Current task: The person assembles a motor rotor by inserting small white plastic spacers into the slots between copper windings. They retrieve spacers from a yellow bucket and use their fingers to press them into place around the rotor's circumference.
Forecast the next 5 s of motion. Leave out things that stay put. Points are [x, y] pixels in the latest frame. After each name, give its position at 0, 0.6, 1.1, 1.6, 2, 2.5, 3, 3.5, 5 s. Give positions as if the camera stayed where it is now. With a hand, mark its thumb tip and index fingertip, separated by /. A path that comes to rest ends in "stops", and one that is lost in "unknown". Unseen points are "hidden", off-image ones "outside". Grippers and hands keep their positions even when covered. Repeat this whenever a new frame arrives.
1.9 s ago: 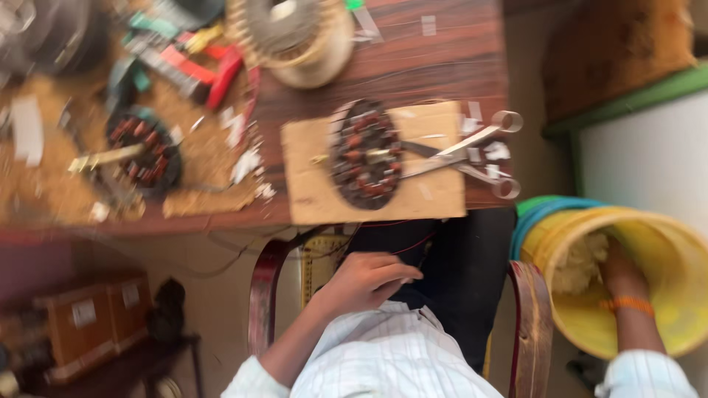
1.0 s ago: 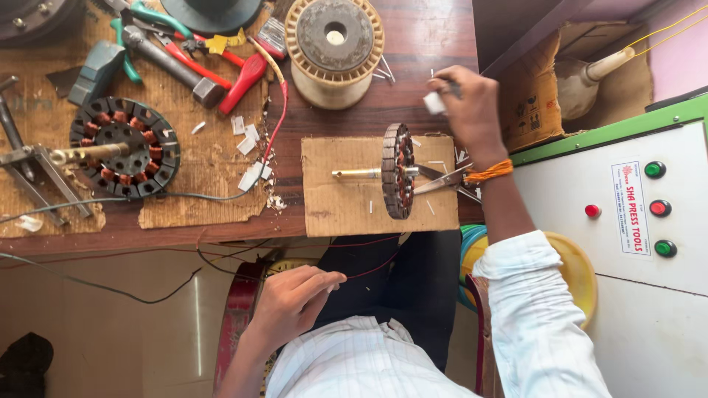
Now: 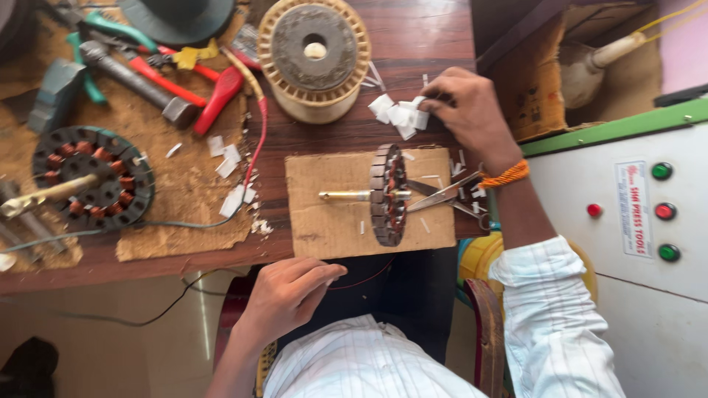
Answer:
small white plastic spacer: [420, 103] [432, 311] [395, 315] [393, 197] [384, 184] [391, 189] hidden hidden hidden
small white plastic spacer: hidden hidden hidden hidden hidden hidden hidden [415, 115] [413, 86]
left hand: [329, 281]/[340, 270] [423, 343]/[435, 327] [397, 333]/[383, 323] [385, 221]/[355, 178] [385, 215]/[366, 164] [392, 224]/[369, 174] [392, 230]/[374, 177] [379, 188]/[365, 180] [398, 211]/[378, 167]
right hand: [419, 103]/[421, 95] [436, 298]/[440, 293] [394, 332]/[402, 312] [403, 204]/[407, 200] [385, 187]/[390, 184] [396, 189]/[405, 180] [396, 203]/[399, 194] [421, 120]/[427, 102] [416, 69]/[414, 65]

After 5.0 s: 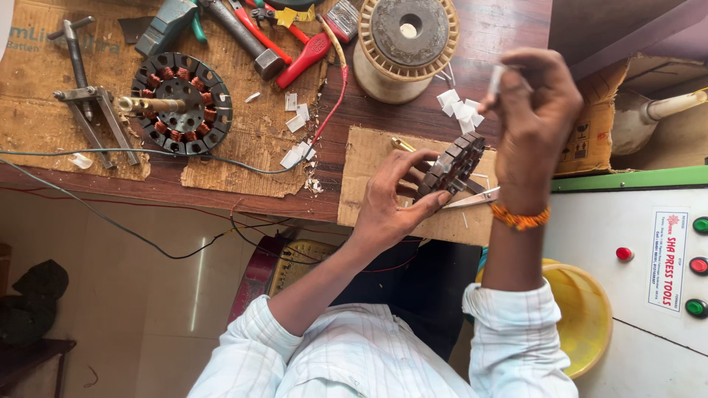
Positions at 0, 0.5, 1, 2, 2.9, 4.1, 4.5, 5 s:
motor rotor with copper windings and shaft: [451, 170] [445, 178] [450, 176] [450, 176] [454, 186] [451, 176] stops
small white plastic spacer: [497, 81] [453, 77] [475, 249] [428, 292] [551, 172] [450, 198] [450, 187] [451, 174]
left hand: [448, 198]/[438, 153] [442, 210]/[438, 159] [429, 278]/[441, 246] [423, 306]/[415, 289] [431, 239]/[429, 197] [440, 223]/[438, 162] [438, 209]/[438, 153] [441, 210]/[435, 158]
right hand: [505, 64]/[504, 62] [455, 72]/[455, 65] [490, 242]/[487, 237] [424, 296]/[439, 287] [553, 172]/[556, 186] [459, 202]/[468, 203] [447, 179]/[456, 177] [454, 175]/[465, 168]

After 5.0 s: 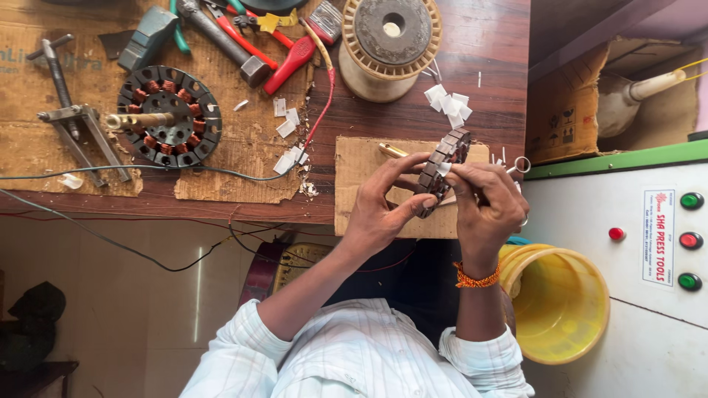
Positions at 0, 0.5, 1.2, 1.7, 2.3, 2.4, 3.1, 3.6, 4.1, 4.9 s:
motor rotor with copper windings and shaft: [441, 170] [438, 173] [433, 170] [436, 170] [436, 170] [436, 170] [434, 169] [438, 164] [428, 160] [432, 168]
small white plastic spacer: hidden hidden [449, 102] [436, 265] [404, 263] [420, 249] [431, 194] [439, 157] hidden hidden
left hand: [436, 205]/[426, 154] [427, 199]/[418, 160] [420, 196]/[410, 155] [438, 288]/[451, 254] [414, 272]/[396, 262] [417, 259]/[411, 252] [415, 191]/[421, 150] [426, 184]/[427, 138] [414, 181]/[421, 132] [421, 180]/[411, 145]
right hand: [446, 170]/[457, 162] [475, 110]/[480, 99] [455, 100]/[462, 97] [440, 246]/[439, 248] [409, 273]/[415, 257] [422, 248]/[429, 244] [429, 169]/[434, 168] [443, 163]/[454, 152] [431, 159]/[434, 153] [518, 153]/[517, 150]

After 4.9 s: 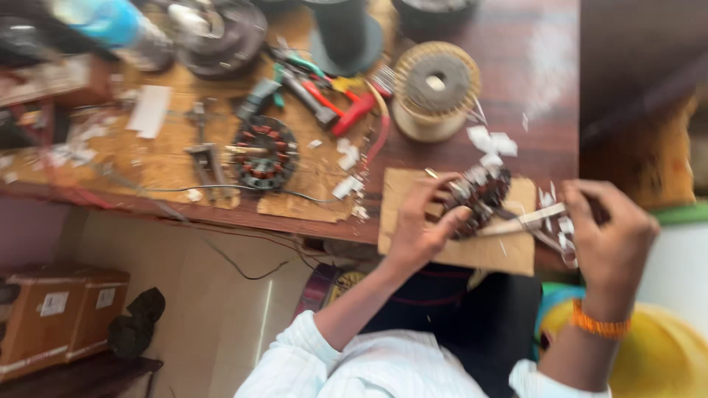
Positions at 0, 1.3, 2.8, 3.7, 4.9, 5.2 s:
motor rotor with copper windings and shaft: [476, 201] [465, 185] stops
small white plastic spacer: hidden [558, 159] [492, 222] [448, 271] [469, 180] hidden
left hand: [466, 212]/[458, 181] [456, 203]/[445, 185] [417, 208]/[422, 190] [441, 277]/[437, 276] [462, 219]/[450, 167] [455, 223]/[449, 167]
right hand: [571, 192]/[571, 190] [550, 165]/[558, 149] [497, 220]/[497, 213] [445, 283]/[456, 272] [473, 181]/[482, 174] [478, 181]/[481, 176]

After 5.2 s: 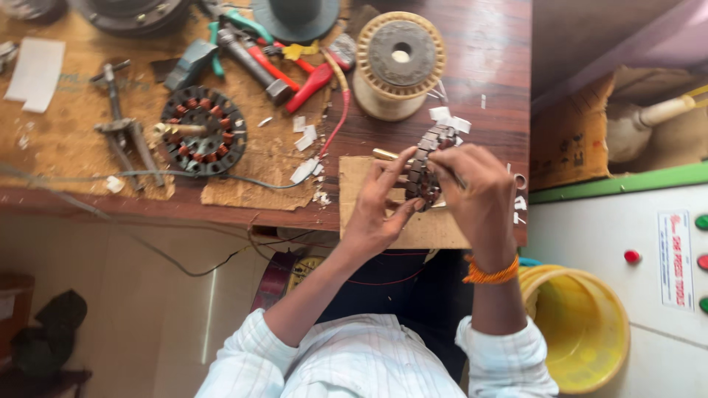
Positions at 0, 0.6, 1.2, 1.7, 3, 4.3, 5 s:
motor rotor with copper windings and shaft: [429, 166] [428, 170] [421, 179] [418, 183] [423, 181] [429, 177] [429, 177]
small white plastic spacer: hidden [456, 124] [472, 127] [432, 94] [439, 100] [421, 270] [423, 253]
left hand: [418, 204]/[412, 147] [423, 203]/[404, 156] [416, 211]/[398, 170] [412, 214]/[403, 177] [411, 210]/[401, 189] [419, 305]/[422, 274] [427, 263]/[414, 249]
right hand: [441, 162]/[444, 156] [451, 130]/[455, 113] [478, 124]/[483, 125] [443, 91]/[443, 93] [451, 98]/[451, 94] [429, 275]/[433, 269] [426, 254]/[434, 254]

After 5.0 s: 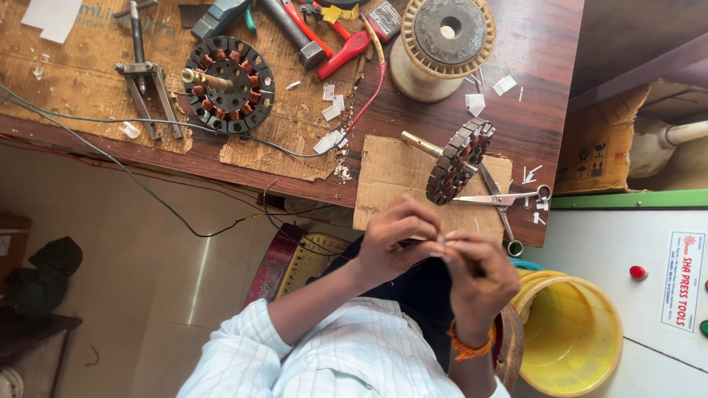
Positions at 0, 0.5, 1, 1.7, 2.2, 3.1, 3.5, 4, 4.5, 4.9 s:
motor rotor with copper windings and shaft: [459, 161] [458, 156] [461, 156] [457, 158] [417, 193] [449, 150] [446, 157] [428, 188] [436, 181] [434, 177]
steel scissors: [498, 200] hidden hidden [496, 199] [491, 189] [506, 186] stops
small white plastic spacer: [440, 239] [449, 197] [457, 155] hidden hidden hidden hidden hidden hidden hidden
small white plastic spacer: hidden hidden hidden hidden hidden hidden hidden hidden [535, 156] [433, 231]
left hand: [444, 249]/[432, 233] [445, 190]/[442, 146] [447, 186]/[443, 135] [448, 182]/[439, 142] [413, 196]/[401, 174] [447, 143]/[442, 123] [446, 143]/[440, 123] [427, 176]/[421, 157] [420, 150]/[432, 144] [427, 256]/[433, 229]
right hand: [442, 240]/[450, 241] [457, 157]/[463, 157] [457, 159]/[470, 150] [495, 189]/[501, 181] [482, 195]/[484, 179] [522, 111]/[520, 97] [509, 81]/[501, 73] [514, 71]/[516, 68] [545, 155]/[549, 140] [442, 228]/[443, 227]

